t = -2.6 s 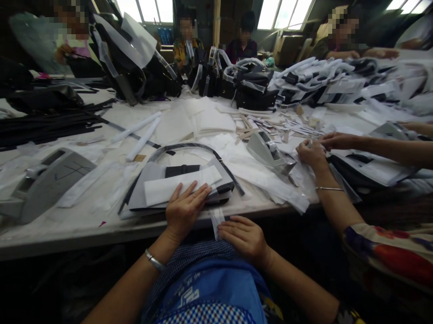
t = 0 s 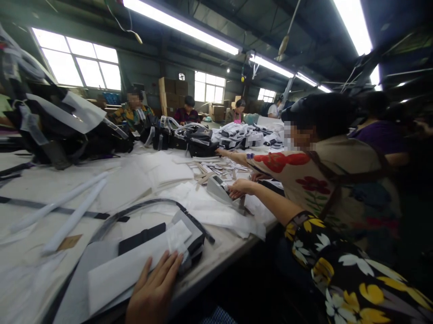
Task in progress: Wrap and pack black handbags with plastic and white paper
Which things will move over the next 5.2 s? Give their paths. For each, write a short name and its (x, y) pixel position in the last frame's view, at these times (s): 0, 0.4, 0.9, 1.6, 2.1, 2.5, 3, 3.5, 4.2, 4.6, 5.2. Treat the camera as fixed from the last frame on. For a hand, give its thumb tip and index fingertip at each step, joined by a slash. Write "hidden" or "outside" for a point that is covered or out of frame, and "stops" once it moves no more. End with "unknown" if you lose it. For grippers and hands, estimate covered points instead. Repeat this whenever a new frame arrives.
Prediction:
black handbag with strap: (137, 259) (135, 259) (136, 260) (133, 264) (132, 263) (133, 261) (132, 258) (137, 259) (139, 265) (132, 258) (121, 244)
folded white paper sleeve: (139, 265) (137, 265) (136, 265) (141, 263) (136, 268) (144, 262) (135, 264) (139, 259) (138, 254) (128, 247) (118, 232)
translucent plastic strip: (177, 243) (177, 243) (177, 242) (176, 242) (176, 251) (178, 247) (175, 244) (173, 252) (171, 238) (161, 230) (146, 214)
left hand: (168, 276)/(182, 255) (168, 276)/(181, 256) (168, 278)/(182, 254) (172, 273)/(181, 254) (170, 271)/(180, 255) (169, 271)/(180, 253) (172, 276)/(183, 257) (109, 306)/(130, 274) (122, 315)/(126, 278) (105, 303)/(106, 274) (101, 284)/(93, 259)
right hand: (225, 188)/(226, 190) (233, 181)/(235, 186) (244, 203)/(248, 208) (189, 245)/(191, 244) (174, 245)/(175, 241) (169, 237)/(168, 225) (169, 250)/(160, 246) (170, 252)/(161, 244) (149, 318)/(175, 248) (178, 250)/(169, 245) (190, 256)/(198, 246)

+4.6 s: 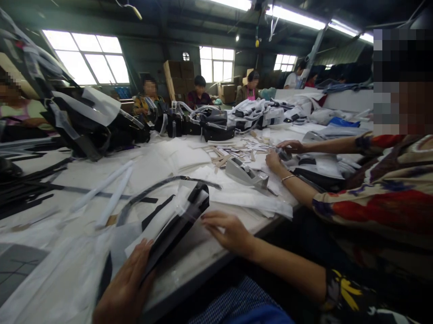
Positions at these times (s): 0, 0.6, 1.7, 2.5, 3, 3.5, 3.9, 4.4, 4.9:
black handbag with strap: (166, 232) (155, 221) (163, 217) (174, 236) (171, 239) (176, 231) (179, 232) (178, 233) (170, 235)
folded white paper sleeve: (161, 223) (151, 210) (154, 212) (176, 239) (176, 240) (184, 232) (185, 233) (185, 234) (180, 231)
translucent plastic strip: (187, 209) (173, 194) (183, 193) hidden hidden hidden (211, 225) stops
translucent plastic strip: hidden hidden (174, 245) (154, 208) (145, 207) (128, 241) (128, 241) (128, 241) (137, 237)
left hand: (150, 266)/(147, 244) (145, 252)/(135, 232) (154, 249)/(145, 230) (164, 275)/(183, 257) (165, 275)/(184, 253) (169, 272)/(180, 254) (166, 278)/(162, 264) (163, 277)/(152, 270) (158, 283)/(167, 261)
right hand: (207, 227)/(198, 222) (218, 232)/(224, 224) (167, 287)/(161, 246) (154, 209)/(166, 207) (146, 189)/(152, 189) (152, 258)/(134, 267) (162, 263)/(143, 274) (163, 275)/(150, 281) (164, 230)/(159, 228)

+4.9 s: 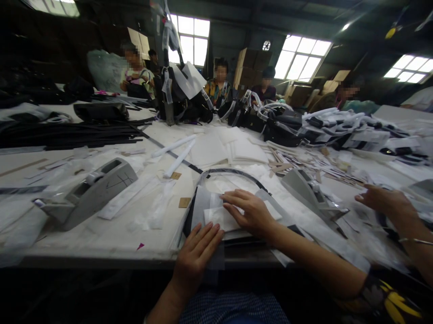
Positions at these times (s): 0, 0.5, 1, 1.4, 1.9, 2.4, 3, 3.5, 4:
black handbag with strap: (230, 214) (227, 216) (237, 215) (240, 214) (239, 216) (239, 216) (237, 214) (236, 213) (233, 209)
translucent plastic strip: (215, 202) (217, 246) (222, 248) (228, 280) (232, 289) (232, 293) (225, 270) (223, 267) (214, 224)
left hand: (211, 247)/(223, 234) (209, 243)/(222, 231) (209, 243)/(222, 230) (206, 245)/(223, 231) (215, 258)/(223, 230) (213, 247)/(224, 232) (211, 243)/(219, 233) (208, 244)/(218, 236) (206, 244)/(213, 236)
right hand: (226, 207)/(221, 203) (204, 203)/(205, 202) (224, 276)/(215, 273) (227, 305)/(217, 304) (236, 307)/(224, 309) (239, 305)/(224, 306) (236, 270)/(223, 275) (234, 271)/(222, 274) (215, 214)/(216, 217)

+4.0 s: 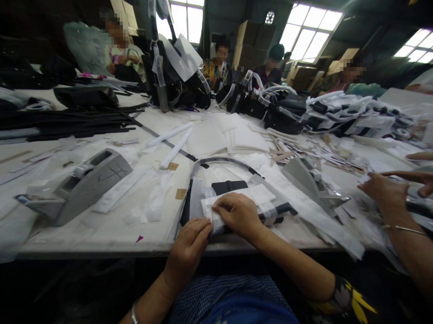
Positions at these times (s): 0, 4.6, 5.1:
right hand: (215, 205)/(215, 207) (355, 173)/(352, 185) (355, 218)/(350, 226)

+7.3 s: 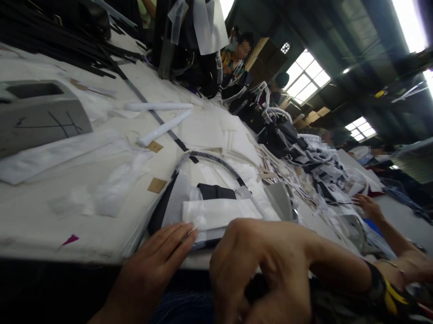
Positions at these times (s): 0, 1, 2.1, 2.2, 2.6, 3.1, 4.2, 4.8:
black handbag with strap: (210, 212) (213, 217) (216, 220) (218, 222) (211, 221) (208, 219) (242, 214) (262, 255)
folded white paper sleeve: (220, 213) (223, 217) (221, 217) (223, 218) (217, 216) (218, 227) hidden hidden
translucent plastic strip: hidden (253, 228) (261, 243) (262, 246) hidden hidden hidden hidden
translucent plastic strip: (195, 225) (195, 232) (190, 213) (191, 216) (193, 217) (193, 227) hidden hidden
left hand: (176, 253)/(197, 235) (180, 251)/(200, 237) (181, 249)/(201, 238) (181, 251)/(201, 240) (179, 250)/(203, 243) (204, 298)/(239, 291) (159, 97)/(151, 103) (335, 116)/(301, 120)
right hand: outside (190, 219)/(194, 204) (188, 184)/(192, 188) (191, 180)/(195, 189) (188, 198)/(192, 192) (210, 203)/(209, 196) (257, 211)/(245, 201) (288, 159)/(267, 157)

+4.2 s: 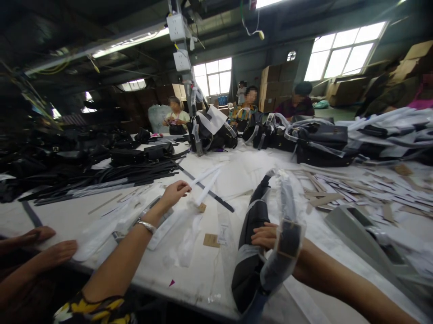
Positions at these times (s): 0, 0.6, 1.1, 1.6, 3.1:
black handbag with strap: (254, 257) (257, 284) (252, 276) (257, 283) (285, 273)
left hand: (193, 186)/(191, 189) (264, 177)/(256, 180) (263, 188)/(256, 190) (281, 256)/(276, 246) unknown
right hand: (271, 253)/(253, 245) (262, 206)/(255, 205) (276, 200)/(266, 206) (283, 238)/(273, 232) (292, 298)/(283, 275)

